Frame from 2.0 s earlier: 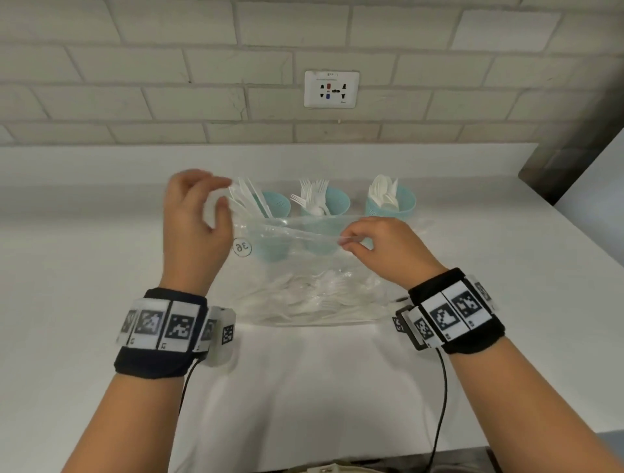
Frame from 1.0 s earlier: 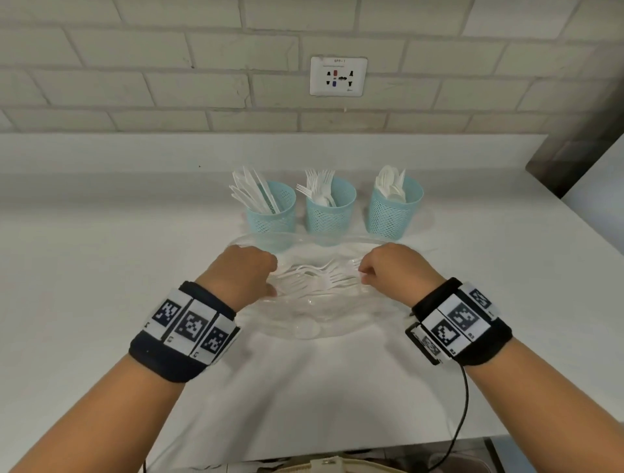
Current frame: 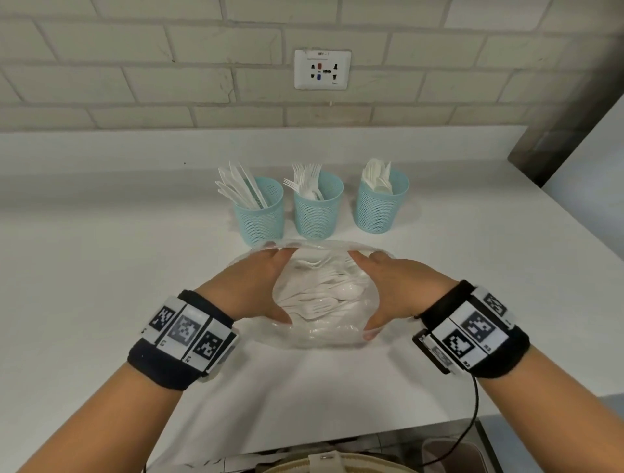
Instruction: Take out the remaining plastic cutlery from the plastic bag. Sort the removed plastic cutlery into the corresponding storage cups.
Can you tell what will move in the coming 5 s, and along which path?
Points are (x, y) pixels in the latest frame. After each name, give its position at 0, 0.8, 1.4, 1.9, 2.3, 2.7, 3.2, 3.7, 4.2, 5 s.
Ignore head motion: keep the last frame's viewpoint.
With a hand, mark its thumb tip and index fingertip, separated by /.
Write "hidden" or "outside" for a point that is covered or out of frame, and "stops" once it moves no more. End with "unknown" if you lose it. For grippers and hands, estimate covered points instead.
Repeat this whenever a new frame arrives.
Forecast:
bunch of mixed white plastic cutlery: hidden hidden hidden hidden hidden (328, 296) (329, 282) (321, 235) (288, 173) (269, 166)
white plastic knife: hidden hidden hidden hidden hidden hidden hidden hidden (330, 235) (358, 181)
white plastic knife: hidden hidden hidden hidden hidden hidden hidden hidden (318, 152) (293, 129)
left hand: (295, 319)/(299, 245) (305, 319)/(305, 271) (306, 319)/(314, 288) (314, 317)/(313, 286) (317, 316)/(313, 285) (319, 322)/(324, 291) (328, 298)/(322, 280) (327, 258)/(318, 255) (304, 185)/(300, 186) (289, 170)/(290, 180)
right hand: (362, 335)/(349, 248) (355, 297)/(342, 293) (366, 288)/(351, 279) (367, 284)/(357, 283) (363, 287)/(352, 271) (368, 303)/(346, 284) (363, 280)/(359, 247) (393, 211)/(376, 201) (347, 226)/(340, 227) (364, 189)/(339, 172)

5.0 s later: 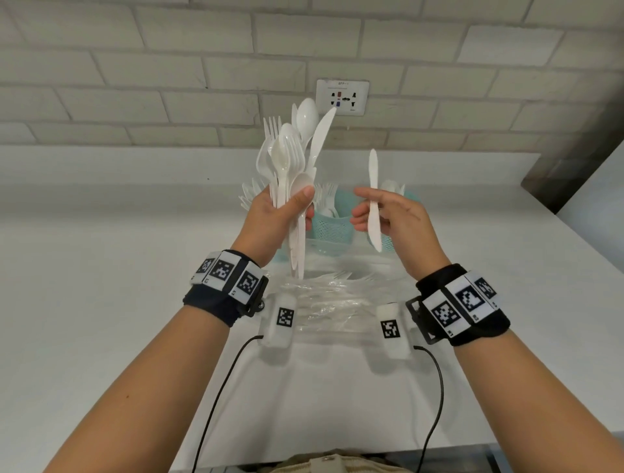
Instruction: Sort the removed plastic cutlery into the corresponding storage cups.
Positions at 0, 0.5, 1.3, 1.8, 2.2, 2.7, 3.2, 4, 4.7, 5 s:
bunch of mixed white plastic cutlery: (293, 183) (298, 192) (273, 193) (241, 193) (231, 191) (237, 193) (260, 198) (297, 206) (279, 205) (294, 205)
white plastic knife: (374, 200) (355, 177) (320, 173) (320, 129) (291, 157) hidden hidden hidden hidden hidden
white plastic knife: (316, 151) (323, 160) (320, 158) (307, 135) hidden hidden hidden hidden hidden hidden
pair of white plastic spoons: hidden hidden hidden hidden hidden hidden (290, 191) (335, 165) (417, 142) (405, 174)
left hand: (311, 188)/(311, 197) (317, 200)/(316, 207) (294, 205)/(296, 200) (263, 202)/(262, 212) (253, 193)/(254, 205) (262, 199)/(260, 205) (280, 200)/(279, 204) (316, 212)/(318, 212) (302, 208)/(299, 206) (316, 208)/(312, 210)
right hand: (380, 208)/(356, 192) (344, 174)/(328, 176) (304, 177)/(298, 179) (298, 128)/(298, 132) (270, 157)/(274, 150) (259, 185)/(268, 166) (304, 148)/(308, 155) (312, 149)/(312, 157) (396, 106)/(406, 117) (386, 161)/(392, 164)

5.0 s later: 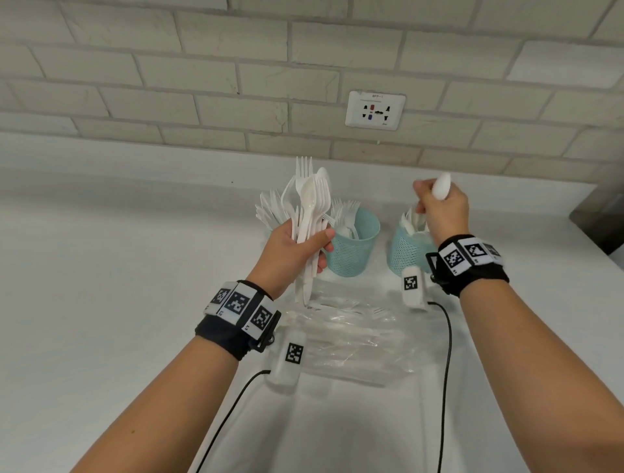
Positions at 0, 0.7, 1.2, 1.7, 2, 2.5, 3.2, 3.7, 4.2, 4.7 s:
bunch of mixed white plastic cutlery: (308, 224) (325, 229) (316, 230) (320, 234) (320, 238) (320, 232) (329, 247) (305, 232) (301, 227) (311, 231)
few white plastic forks: hidden hidden hidden (386, 166) (351, 189) (441, 164) (362, 190) (398, 167) hidden hidden
left hand: (331, 230)/(328, 231) (351, 243)/(345, 238) (342, 235)/(332, 227) (341, 246)/(330, 244) (346, 247)/(335, 245) (341, 251)/(337, 239) (352, 271)/(350, 254) (326, 237)/(328, 234) (328, 235)/(319, 211) (338, 236)/(327, 224)
right hand: (415, 184)/(420, 188) (345, 186)/(336, 191) (324, 204)/(346, 203) (372, 160)/(363, 159) (316, 196)/(331, 195) (428, 145)/(430, 139) (341, 189)/(335, 187) (403, 135)/(399, 131) (338, 192)/(345, 173) (314, 193)/(316, 191)

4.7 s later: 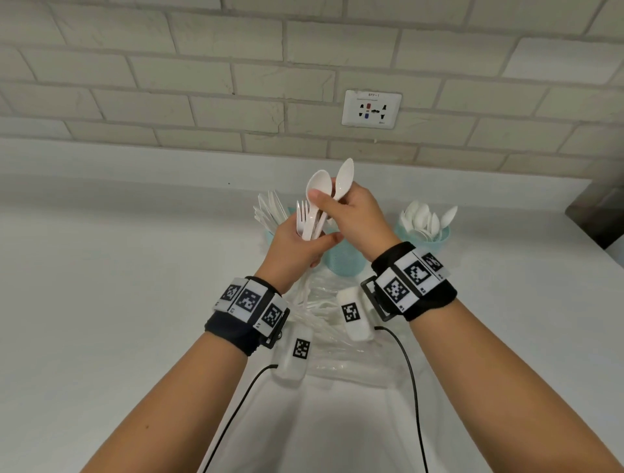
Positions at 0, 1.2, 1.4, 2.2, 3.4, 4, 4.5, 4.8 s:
clear plastic zip bag: (349, 341) (349, 341) (349, 341) (349, 341) (349, 341) (349, 341) (349, 341) (333, 349)
pair of white plastic spoons: (329, 198) (427, 203) hidden hidden hidden hidden hidden hidden
pair of white plastic forks: hidden hidden hidden (343, 176) (393, 146) (366, 222) stops
white plastic knife: hidden hidden hidden (314, 229) (262, 158) (290, 200) hidden hidden
left hand: (338, 236)/(327, 225) (332, 227)/(323, 216) (337, 238)/(331, 211) (332, 224)/(331, 232) (269, 149)/(277, 143) (297, 187)/(305, 187) (335, 247)/(340, 249) (307, 342)/(313, 307)
right hand: (312, 193)/(315, 192) (408, 202)/(430, 171) (362, 180)/(370, 155) (376, 120)/(375, 124) (392, 127)/(395, 120) (356, 214)/(357, 180) (349, 242)/(346, 246) (370, 335)/(365, 336)

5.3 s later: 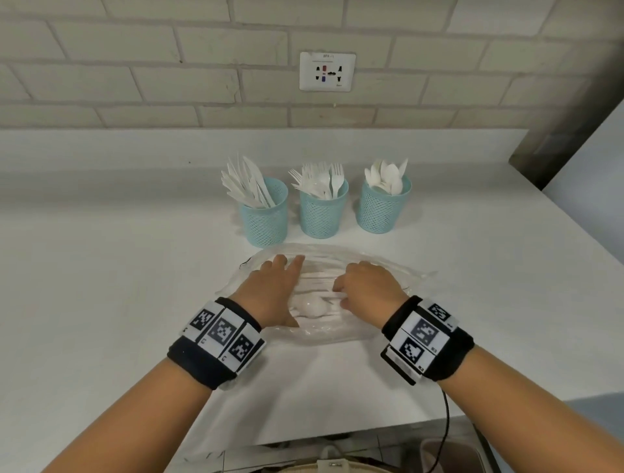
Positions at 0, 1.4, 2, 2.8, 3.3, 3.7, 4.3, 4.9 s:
second bunch of mixed white plastic cutlery: hidden (322, 303) (315, 303) (321, 254) (303, 199) (278, 197) (270, 199) (214, 176)
white plastic knife: hidden hidden hidden hidden (350, 161) (362, 135) (343, 120) (260, 166)
white plastic knife: hidden hidden hidden hidden (306, 159) (277, 162) (310, 143) (257, 175)
left hand: (301, 325)/(302, 252) (295, 335)/(299, 292) (298, 332)/(301, 291) (305, 285)/(304, 280) (324, 209)/(324, 214) (299, 208)/(303, 201) (292, 207)/(289, 204) (244, 170)/(242, 173)
right hand: (342, 295)/(331, 286) (360, 322)/(347, 297) (329, 321)/(319, 293) (371, 213)/(353, 224) (332, 155)/(324, 155) (352, 107)/(334, 116) (327, 107)/(328, 108) (245, 169)/(246, 159)

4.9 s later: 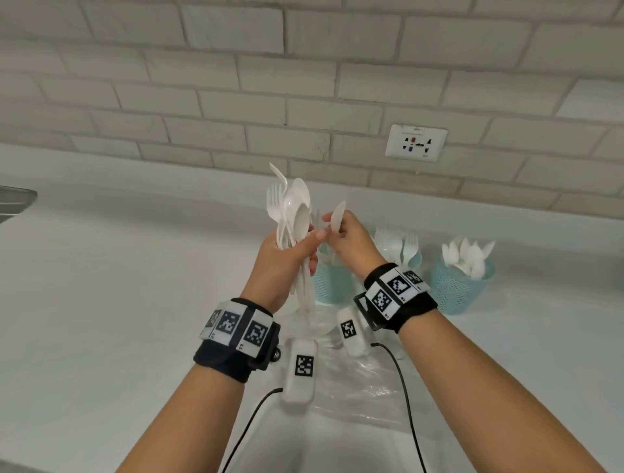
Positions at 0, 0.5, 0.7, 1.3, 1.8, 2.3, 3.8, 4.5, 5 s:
second bunch of mixed white plastic cutlery: (294, 234) (303, 243) (295, 240) (291, 235) (299, 236) (336, 250) (339, 257) (366, 265) (363, 279)
few white plastic spoons: hidden hidden hidden hidden hidden (351, 212) (500, 219) (491, 255) (491, 255)
pair of white plastic forks: hidden hidden hidden hidden hidden hidden (351, 220) (387, 224) (407, 221)
left hand: (323, 233)/(320, 235) (333, 247)/(325, 241) (325, 243)/(315, 236) (321, 238)/(310, 234) (332, 242)/(318, 233) (353, 255)/(358, 250) (355, 260)/(355, 257) (392, 270)/(387, 266) (386, 283)/(388, 276)
right hand: (322, 227)/(324, 218) (329, 241)/(319, 242) (321, 227)/(321, 212) (308, 214)/(300, 184) (324, 231)/(324, 229) (351, 213)/(345, 228) (520, 191)/(515, 197) (418, 216)/(414, 212) (419, 192)/(407, 181)

